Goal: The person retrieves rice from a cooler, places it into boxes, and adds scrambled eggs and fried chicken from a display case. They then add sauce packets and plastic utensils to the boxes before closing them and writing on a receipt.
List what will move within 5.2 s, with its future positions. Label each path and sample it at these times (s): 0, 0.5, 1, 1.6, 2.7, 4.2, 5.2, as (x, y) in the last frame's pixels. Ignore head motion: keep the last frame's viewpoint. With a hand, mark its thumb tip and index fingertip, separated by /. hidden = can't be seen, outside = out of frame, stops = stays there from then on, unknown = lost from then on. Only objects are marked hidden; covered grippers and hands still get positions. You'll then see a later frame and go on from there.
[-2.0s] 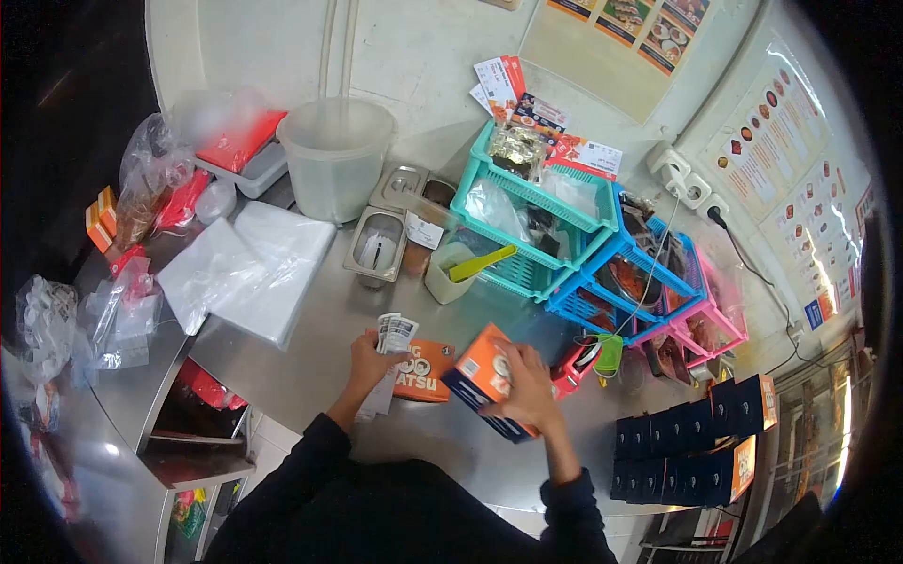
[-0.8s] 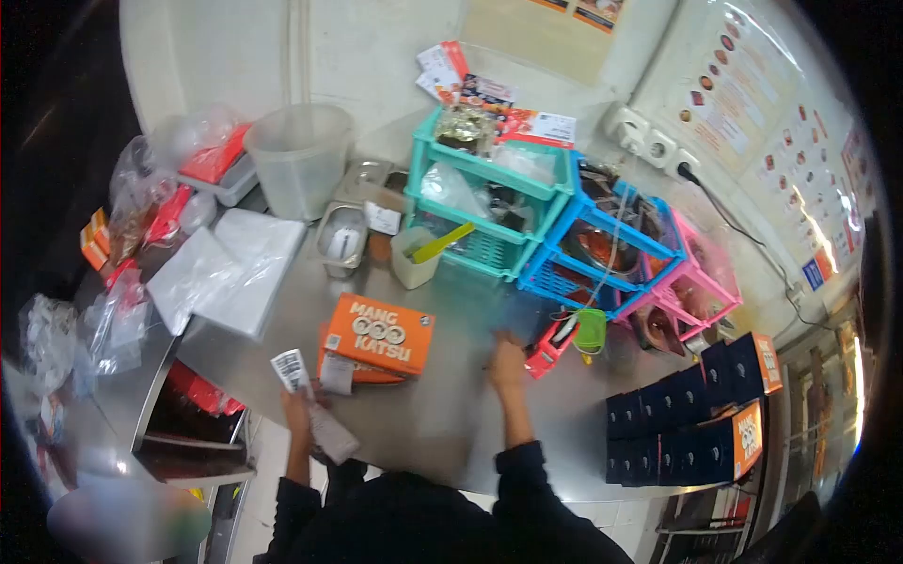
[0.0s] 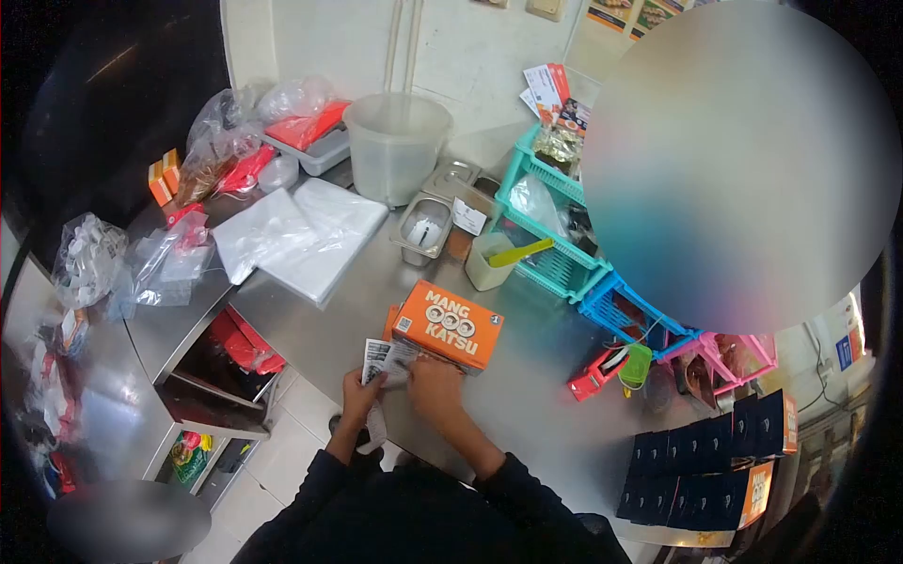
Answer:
paper order receipts: (375, 369) (358, 372) (181, 513) hidden outside outside (576, 543)
black pen: (404, 364) (497, 402) hidden hidden hidden hidden hidden
red and white Si Paman box: hidden hidden hidden hidden hidden (625, 482) (615, 506)
left hand: (384, 374)/(383, 372) (372, 376)/(371, 376) (187, 517)/(192, 504) unknown
right hand: (411, 377)/(412, 374) (502, 407)/(507, 399) (232, 561)/(227, 535) unknown

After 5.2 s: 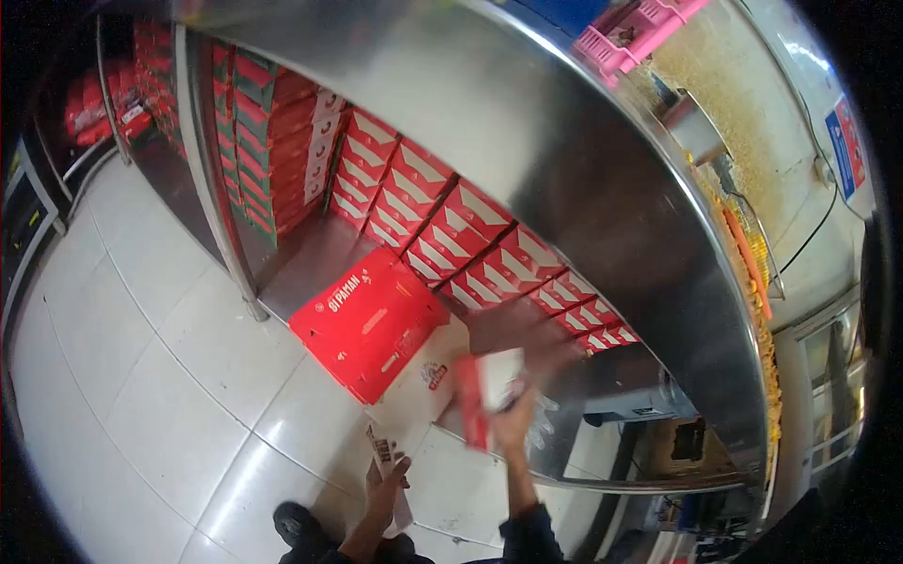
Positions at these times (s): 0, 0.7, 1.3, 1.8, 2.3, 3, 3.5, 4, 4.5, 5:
paper order receipts: (387, 470) (403, 548) (398, 552) (400, 550) (411, 546) outside outside (857, 332) (790, 314) (863, 346)
red and white Si Paman box: (488, 392) (420, 483) (414, 484) (412, 483) (426, 480) outside (786, 304) (718, 216) stops
red and white Si Paman box: hidden (644, 175) hidden hidden hidden (608, 483) (832, 397) (790, 326) (765, 320) (836, 293)
left hand: (403, 465)/(395, 451) (403, 494)/(393, 487) (397, 494)/(387, 488) (394, 495)/(387, 488) (408, 494)/(396, 486) outside unknown
right hand: (477, 405)/(513, 384) (651, 189)/(659, 186) unknown

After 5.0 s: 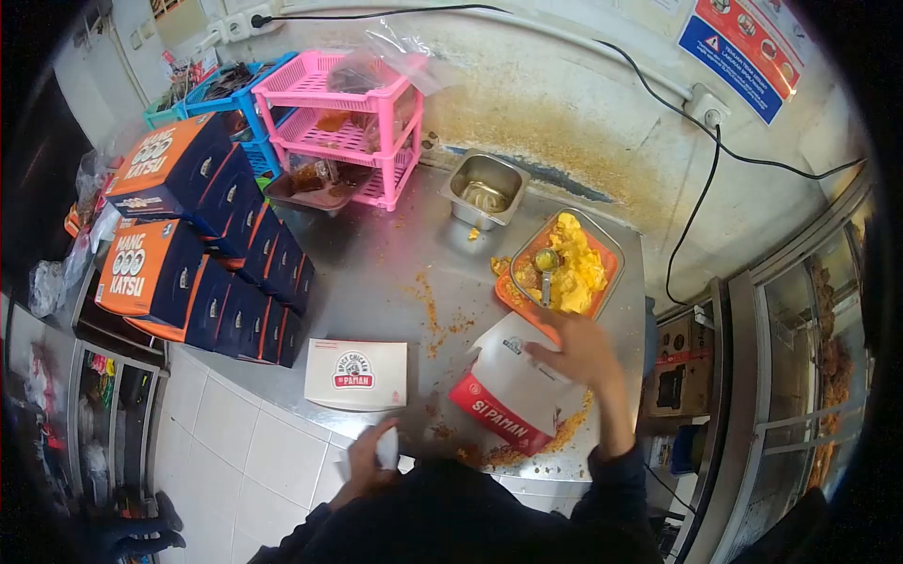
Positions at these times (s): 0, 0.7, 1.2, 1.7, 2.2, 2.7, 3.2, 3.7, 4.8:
paper order receipts: (384, 448) (333, 429) (349, 399) (462, 546) hidden hidden hidden hidden hidden
red and white Si Paman box: (356, 374) (362, 367) (375, 347) (381, 351) stops
red and white Si Paman box: (514, 385) (524, 378) (514, 398) (498, 397) stops
left hand: (394, 453)/(391, 418) (334, 436)/(337, 414) (363, 411)/(364, 375) (480, 547)/(514, 535) unknown
right hand: (538, 344)/(536, 319) (383, 324)/(378, 314) (480, 429)/(494, 405) outside unknown

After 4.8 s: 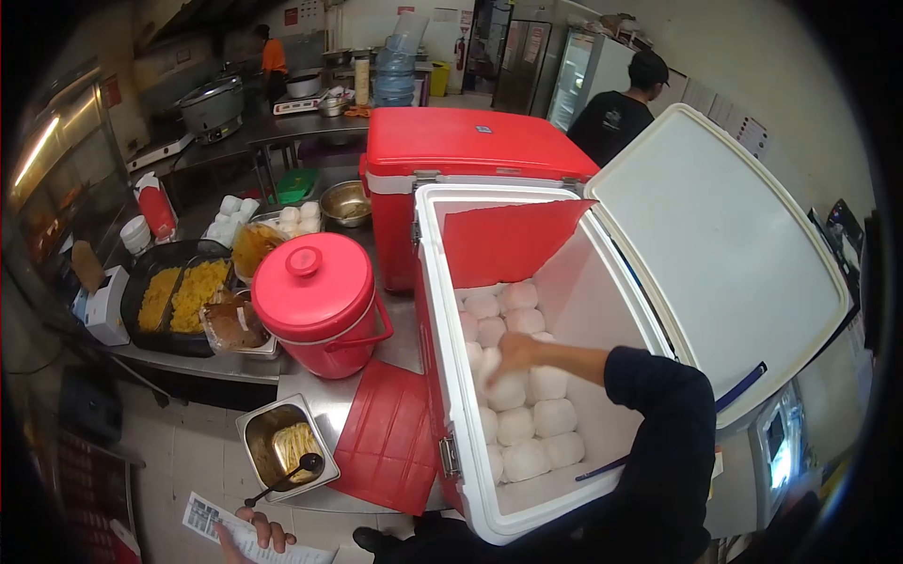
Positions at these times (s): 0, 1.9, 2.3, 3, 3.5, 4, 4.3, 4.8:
paper order receipts: (247, 536) (156, 536) (119, 533) hidden hidden hidden hidden hidden
left hand: (213, 525)/(250, 510) (131, 518)/(145, 509) (111, 535)/(124, 520) unknown
right hand: (494, 395)/(501, 369) (327, 469)/(325, 448) (155, 495)/(158, 494) unknown

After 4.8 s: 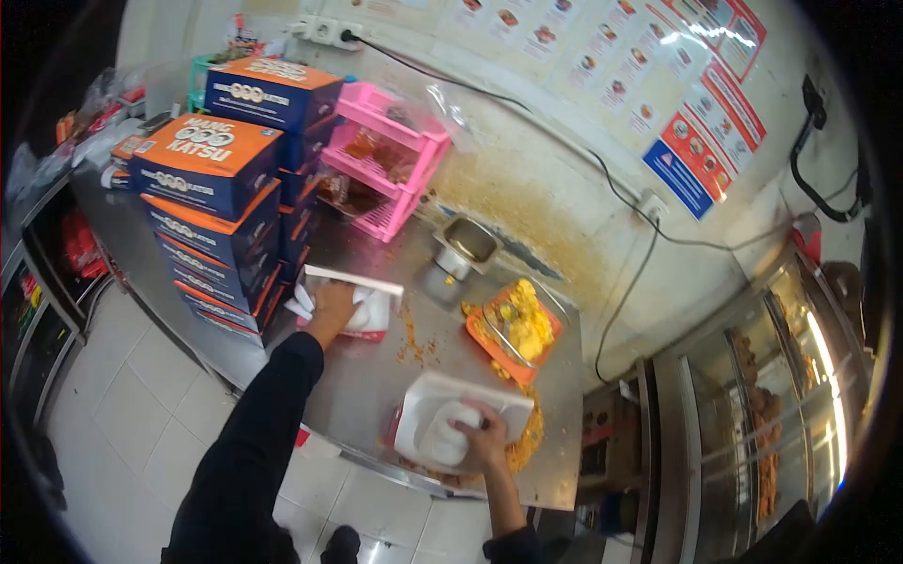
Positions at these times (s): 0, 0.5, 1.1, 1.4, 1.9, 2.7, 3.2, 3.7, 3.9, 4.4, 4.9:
paper order receipts: (302, 303) (346, 414) (264, 517) (261, 508) (261, 510) (166, 465) (241, 414) (246, 386) (243, 388) (299, 388) (322, 354)
red and white Si Paman box: (454, 423) (474, 405) stops
red and white Si Paman box: hidden hidden (363, 334) (366, 323) (355, 341) (317, 402) (350, 405) (336, 382) (333, 382) (341, 349) (335, 359)
paper-wrapped rice portion: (367, 310) (343, 307) stops
paper-wrapped rice portion: (440, 443) hidden hidden hidden hidden (465, 419) stops
paper-wrapped rice portion: (459, 422) (428, 444) (278, 509) (275, 500) (276, 502) (191, 465) (272, 411) (283, 388) (280, 389) (310, 394) hidden
left hand: (360, 307)/(350, 287) (353, 428)/(363, 432) (271, 508)/(275, 505) (266, 501)/(272, 499) (269, 502)/(271, 500) (178, 463)/(185, 450) (257, 406)/(264, 400) (277, 393)/(267, 375) (270, 399)/(264, 381) (308, 402)/(297, 373) (328, 385)/(328, 346)
right hand: (452, 422)/(462, 401) (413, 460)/(448, 425) (355, 370)/(366, 357) (369, 326)/(389, 315) (375, 376)/(384, 356) (281, 430)/(293, 382) (329, 423)/(306, 381) (309, 409)/(288, 352) (320, 392)/(299, 328) (363, 312)/(347, 296) (354, 317)/(347, 301)

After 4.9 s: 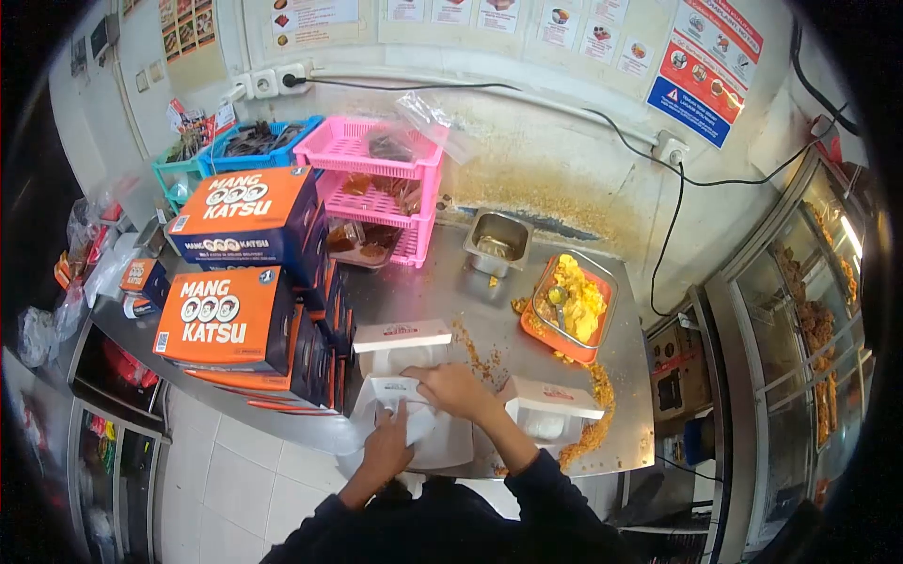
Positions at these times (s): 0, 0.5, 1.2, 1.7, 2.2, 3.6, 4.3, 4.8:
paper order receipts: (402, 416) (401, 413) (364, 425) (326, 436) (470, 388) (691, 562) (793, 472) (797, 472)
clear plastic glove: hidden hidden hidden (375, 212) (554, 416) outside hidden hidden
left hand: (416, 440)/(404, 408) (412, 442)/(411, 416) (390, 443)/(388, 434) (345, 442)/(349, 428) (546, 417)/(554, 395) outside (802, 452)/(802, 468) (806, 462)/(805, 467)
right hand: (420, 388)/(409, 375) (420, 383)/(408, 372) (329, 230)/(321, 221) (414, 216)/(403, 203) (584, 426)/(587, 428) outside unknown

